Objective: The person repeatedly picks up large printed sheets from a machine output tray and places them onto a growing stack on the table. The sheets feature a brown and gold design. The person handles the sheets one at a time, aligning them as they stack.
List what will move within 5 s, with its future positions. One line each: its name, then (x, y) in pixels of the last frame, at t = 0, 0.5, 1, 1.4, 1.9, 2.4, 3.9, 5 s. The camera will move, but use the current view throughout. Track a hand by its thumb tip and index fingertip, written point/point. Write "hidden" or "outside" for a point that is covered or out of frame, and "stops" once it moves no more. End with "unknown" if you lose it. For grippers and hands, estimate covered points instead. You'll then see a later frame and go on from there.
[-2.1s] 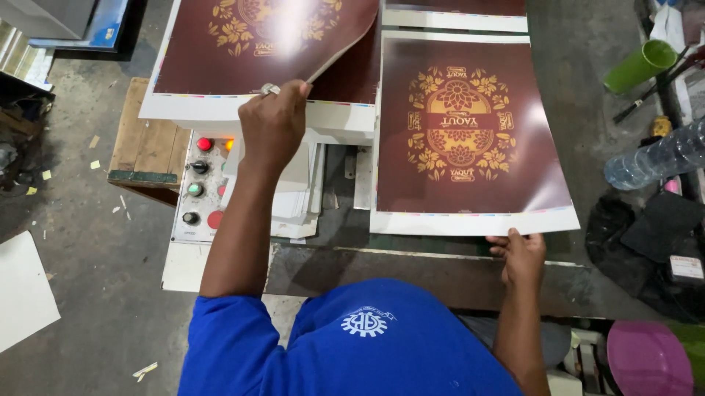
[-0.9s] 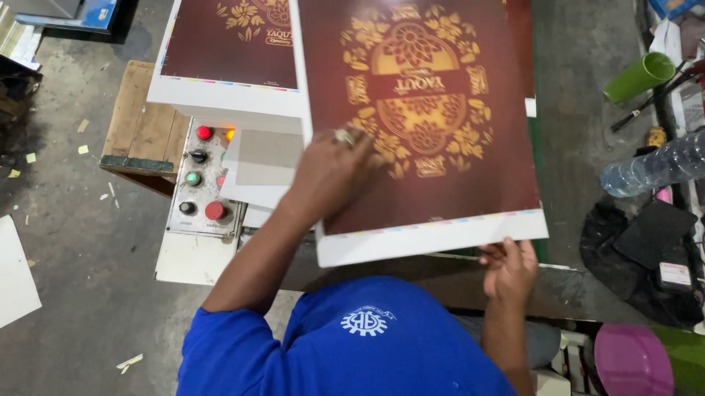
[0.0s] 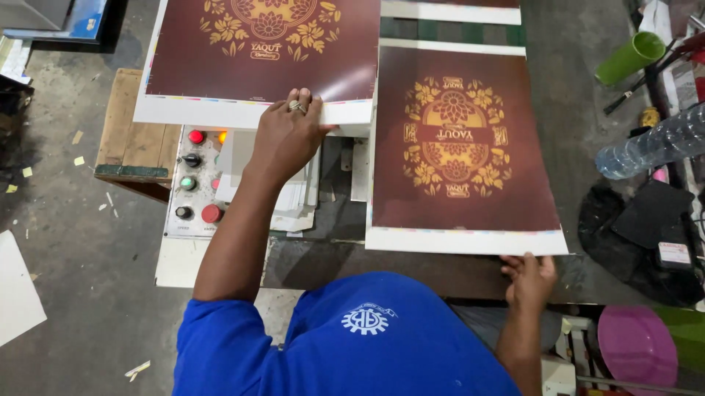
brown and gold printed sheet: (457, 137) (453, 67) (485, 29) (485, 29) (485, 29) hidden hidden hidden
brown and gold printed sheet: (264, 44) (244, 41) (309, 58) (428, 91) (472, 140) (462, 82) hidden hidden
brown and gold printed sheet: hidden hidden (173, 42) (173, 42) (273, 50) (276, 43) (502, 147) (531, 63)
brown and gold printed sheet: hidden hidden hidden hidden hidden hidden (320, 39) (421, 54)
left hand: (333, 124)/(315, 97) (318, 132)/(308, 120) (409, 187)/(406, 166) (388, 176)/(383, 150) (351, 150)/(332, 115) (339, 154)/(332, 124) (338, 131)/(344, 112) (437, 190)/(437, 174)
right hand: (530, 251)/(533, 239) (523, 158)/(521, 150) (439, 197)/(433, 181) (498, 217)/(498, 211) (523, 248)/(526, 242) (514, 171)/(510, 169) (563, 256)/(561, 255) (446, 211)/(436, 197)

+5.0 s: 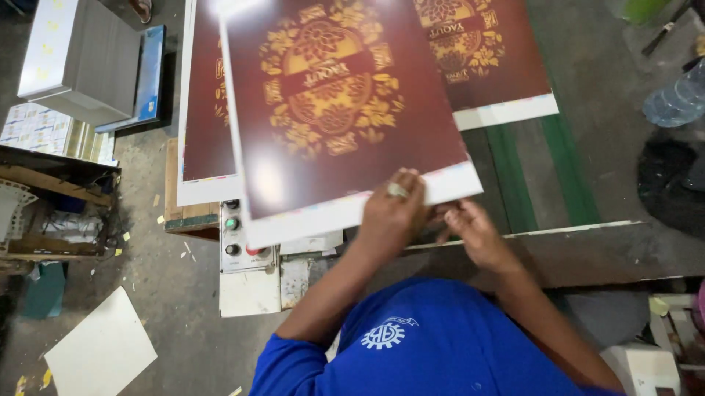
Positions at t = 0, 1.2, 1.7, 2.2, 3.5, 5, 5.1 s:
brown and gold printed sheet: (335, 90) (462, 120) (445, 78) (445, 78) hidden hidden hidden
brown and gold printed sheet: (205, 105) (266, 93) (259, 92) (364, 99) (460, 103) hidden hidden
brown and gold printed sheet: hidden hidden hidden (218, 113) (260, 105) (452, 96) (465, 97)
left hand: (425, 197)/(419, 182) (330, 177)/(325, 162) (302, 170)/(304, 156) (437, 230)/(431, 195) (338, 200)/(330, 174) (391, 243)/(377, 179) (394, 241)/(376, 178)
right hand: (448, 213)/(437, 200) (557, 204)/(563, 195) (521, 201)/(526, 187) (480, 199)/(479, 187) (554, 176)/(559, 171) (578, 206)/(580, 196) (591, 208)/(597, 195)

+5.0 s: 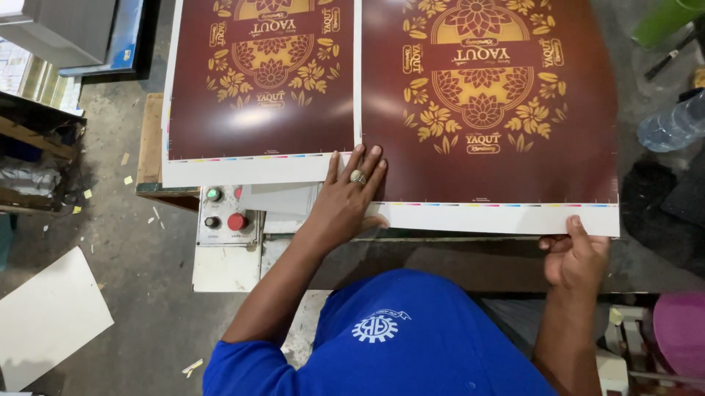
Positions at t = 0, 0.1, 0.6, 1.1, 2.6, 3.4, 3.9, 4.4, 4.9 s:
brown and gold printed sheet: (485, 82) (497, 85) (503, 109) (488, 54) outside hidden hidden hidden hidden
brown and gold printed sheet: (264, 66) (264, 66) (256, 47) (233, 23) (491, 41) outside outside stops
brown and gold printed sheet: hidden hidden hidden hidden outside outside outside (478, 73) (466, 84)
brown and gold printed sheet: hidden hidden hidden hidden hidden (346, 107) (346, 107) (252, 37) (256, 55)
left hand: (387, 228)/(383, 160) (391, 226)/(382, 159) (303, 143)/(308, 124) (306, 145)/(302, 121) (311, 136)/(287, 98) (274, 129)/(279, 103) (419, 174)/(419, 136) (330, 157)/(293, 106) (290, 145)/(295, 127)
right hand: (574, 215)/(577, 205) (585, 218)/(592, 206) (587, 215)/(592, 205) (564, 158)/(569, 153) (579, 170)/(584, 160) (545, 86)/(537, 87) (445, 162)/(436, 146) (571, 207)/(576, 197) (545, 179)/(548, 172)

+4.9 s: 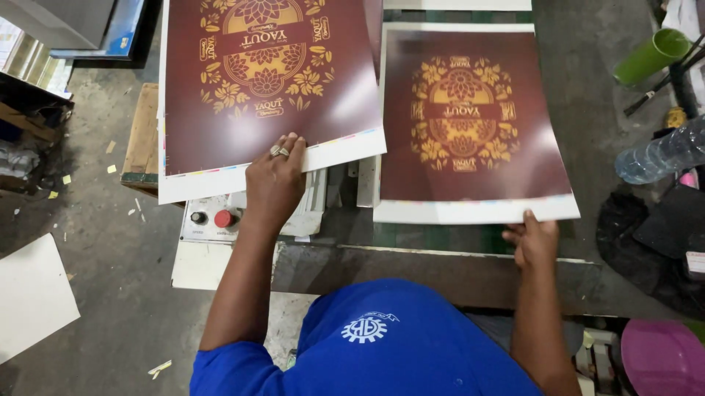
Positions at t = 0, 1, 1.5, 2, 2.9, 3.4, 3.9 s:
brown and gold printed sheet: (465, 117) (463, 11) (463, 11) hidden hidden hidden hidden
brown and gold printed sheet: (269, 68) (415, 105) (478, 150) (469, 112) (464, 67) (459, 30) hidden
brown and gold printed sheet: hidden (234, 32) (275, 44) (288, 56) (425, 104) (483, 157) (469, 136)
brown and gold printed sheet: hidden hidden hidden hidden (234, 37) (275, 40) (292, 53)
left hand: (291, 156)/(298, 139) (363, 152)/(340, 114) (312, 130)/(300, 100) (310, 138)/(310, 134) (351, 123)/(342, 99) (313, 107)/(302, 81) (314, 128)/(314, 122)
right hand: (527, 210)/(530, 203) (507, 226)/(510, 216) (547, 266)/(551, 259) (526, 203)/(530, 199) (520, 241)/(521, 230) (551, 280)/(553, 273) (529, 251)/(531, 240)

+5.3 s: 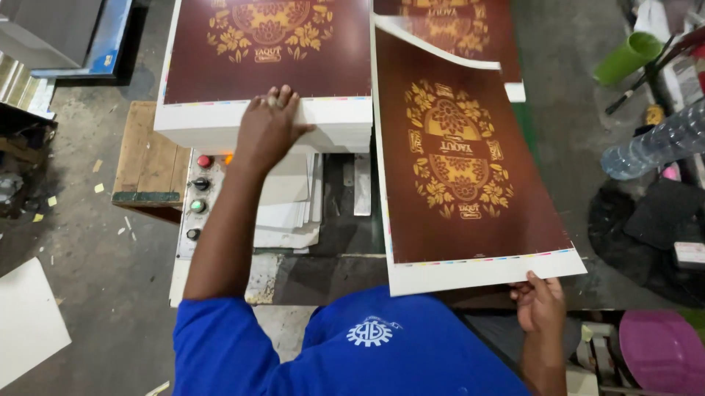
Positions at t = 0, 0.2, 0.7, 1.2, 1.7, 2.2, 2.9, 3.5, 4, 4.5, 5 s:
brown and gold printed sheet: (460, 154) (468, 168) (458, 136) (463, 99) (463, 99) (463, 99) hidden hidden hidden hidden hidden
brown and gold printed sheet: (268, 46) (269, 55) (282, 69) (315, 95) (396, 116) (470, 155) (462, 135) (486, 82) (486, 82) (486, 82) hidden
brown and gold printed sheet: hidden hidden hidden (157, 71) (157, 71) (245, 51) (282, 79) (344, 96) (439, 122) (468, 167) (457, 127)
brown and gold printed sheet: hidden hidden hidden hidden hidden hidden hidden (199, 58) (199, 58) (275, 46) (300, 77)
left hand: (316, 131)/(291, 94) (306, 127)/(288, 103) (304, 123)/(302, 123) (400, 226)/(394, 209) (346, 170)/(344, 139) (317, 126)/(291, 91) (297, 126)/(297, 130) (402, 224)/(402, 208) (329, 121)/(312, 95) (295, 86)/(292, 91) (320, 152)/(323, 147)
right hand: (531, 274)/(532, 265) (534, 281)/(535, 274) (517, 235)/(517, 227) (447, 239)/(445, 222) (508, 237)/(508, 228) (537, 273)/(539, 264) (518, 232)/(521, 224) (444, 231)/(442, 207) (514, 247)/(518, 238) (525, 274)/(529, 266) (516, 219)/(517, 212)

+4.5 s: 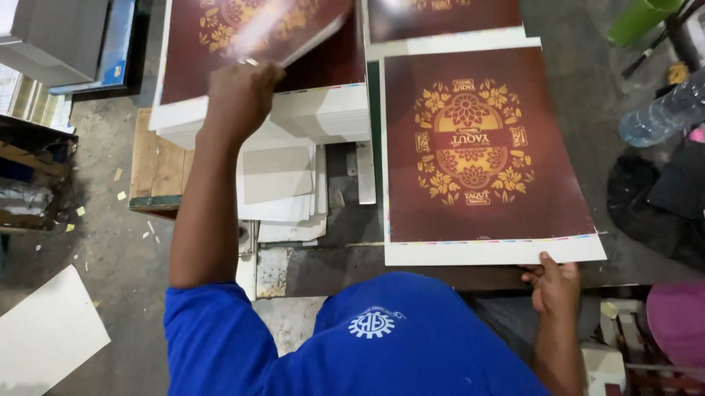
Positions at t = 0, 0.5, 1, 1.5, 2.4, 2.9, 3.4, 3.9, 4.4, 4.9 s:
brown and gold printed sheet: (474, 145) (460, 105) (487, 64) hidden hidden hidden hidden hidden hidden hidden
brown and gold printed sheet: (259, 38) (280, 67) (335, 86) (435, 111) (467, 131) (473, 84) (473, 84) (473, 84) hidden hidden
brown and gold printed sheet: hidden hidden (199, 56) (199, 56) (279, 76) (296, 84) (399, 102) (474, 146) (464, 140) (469, 99)
brown and gold printed sheet: hidden hidden hidden hidden hidden (176, 72) (176, 72) (265, 60) (272, 72) (306, 90)
left hand: (286, 78)/(284, 83) (314, 143)/(317, 138) (418, 219)/(419, 197) (328, 111)/(310, 80) (303, 145)/(306, 138) (374, 193)/(372, 177) (352, 142)/(356, 137) (305, 119)/(295, 94) (283, 115)/(288, 115) (359, 185)/(358, 168)
right hand: (543, 253)/(547, 244) (530, 196)/(531, 188) (451, 223)/(445, 198) (534, 229)/(538, 221) (541, 233)/(546, 223) (492, 217)/(496, 204) (504, 217)/(507, 208) (555, 253)/(558, 246) (539, 244)/(542, 234) (512, 222)/(517, 211)

